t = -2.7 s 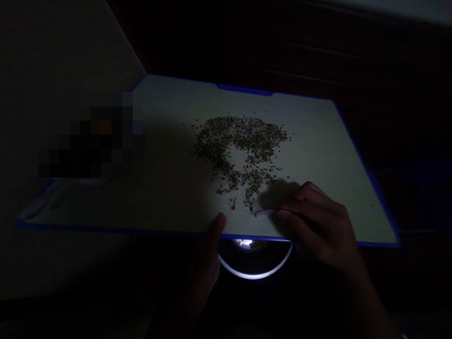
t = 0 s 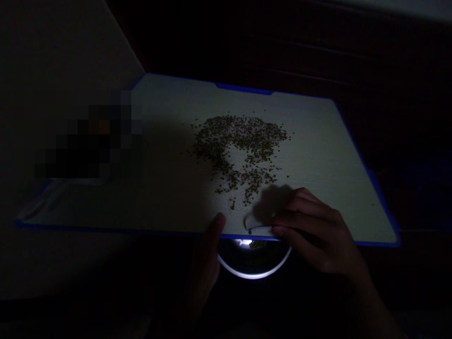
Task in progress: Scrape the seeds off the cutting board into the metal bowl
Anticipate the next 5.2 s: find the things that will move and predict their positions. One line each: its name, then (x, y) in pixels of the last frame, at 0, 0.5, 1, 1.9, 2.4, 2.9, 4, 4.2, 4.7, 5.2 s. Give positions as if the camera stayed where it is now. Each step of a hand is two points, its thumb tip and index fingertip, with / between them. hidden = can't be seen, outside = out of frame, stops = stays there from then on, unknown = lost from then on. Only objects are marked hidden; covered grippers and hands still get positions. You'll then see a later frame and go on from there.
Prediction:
clear plastic scraper: (264, 225) (264, 233) (264, 207) (264, 203) (265, 203) (263, 204) (260, 229) (261, 231) (257, 208) (263, 195)
left hand: (220, 214)/(218, 203) (219, 216)/(212, 203) (219, 213)/(214, 202) (219, 213)/(216, 206) (218, 216)/(224, 213) (218, 216)/(224, 212) (218, 223)/(216, 214) (218, 221)/(214, 214) (217, 220)/(216, 213) (218, 220)/(214, 210)
right hand: (278, 232)/(269, 229) (279, 236)/(271, 237) (281, 216)/(273, 211) (282, 211)/(272, 207) (286, 212)/(277, 210) (284, 214)/(273, 212) (280, 233)/(267, 233) (280, 236)/(267, 235) (274, 219)/(265, 213) (276, 210)/(268, 204)

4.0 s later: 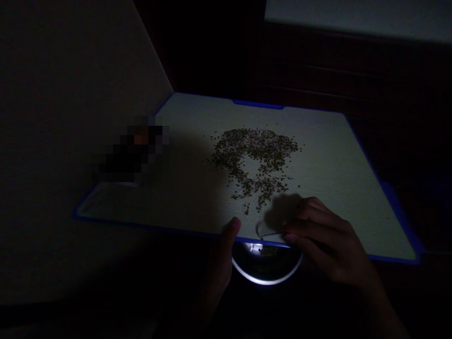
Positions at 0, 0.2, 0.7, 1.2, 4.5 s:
clear plastic scraper: (274, 233) (275, 235) (271, 213) (277, 202) (271, 236)
right hand: (292, 238)/(280, 236) (292, 240)/(280, 238) (286, 225)/(278, 218) (289, 217)/(282, 210) (290, 242)/(278, 238)

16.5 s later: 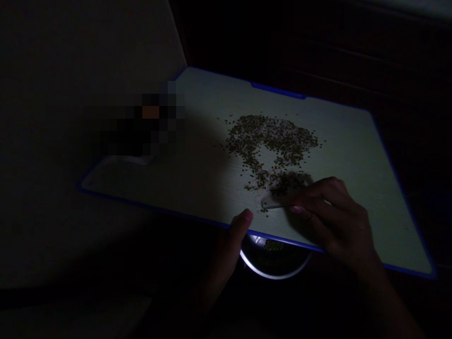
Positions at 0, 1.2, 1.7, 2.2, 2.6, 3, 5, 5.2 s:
clear plastic scraper: (276, 202) (279, 226) (281, 206) (277, 208) (275, 218) (275, 227) (277, 222) (276, 227)
left hand: (244, 217)/(245, 206) (245, 216)/(249, 212) (242, 215)/(246, 207) (245, 216)/(247, 207) (245, 214)/(252, 215) (245, 214)/(251, 216) stops
right hand: (300, 209)/(290, 207) (294, 223)/(292, 227) (301, 213)/(295, 214) (294, 215)/(285, 212) (292, 220)/(285, 219) (292, 225)/(285, 225) (294, 223)/(289, 224) (294, 226)/(288, 229)

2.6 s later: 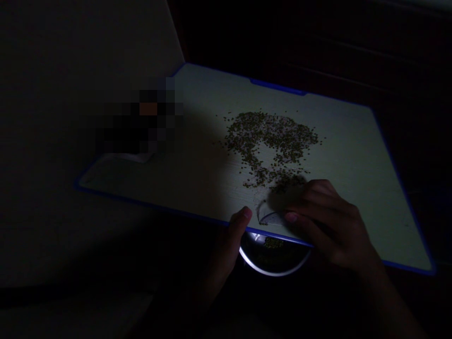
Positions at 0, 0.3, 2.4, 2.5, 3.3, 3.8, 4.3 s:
clear plastic scraper: (274, 216) (274, 224) (276, 219) (275, 225) (294, 196) (306, 195) (305, 196)
left hand: (244, 212)/(251, 212) (244, 212)/(250, 213) (245, 213)/(249, 210) (245, 214)/(247, 212) (244, 214)/(251, 206) (250, 227)/(246, 207) (245, 219)/(245, 218)
right hand: (291, 218)/(284, 216) (291, 223)/(284, 222) (293, 220)/(288, 222) (293, 224)/(287, 226) (324, 209)/(319, 213) (326, 204)/(313, 199) (321, 206)/(309, 200)

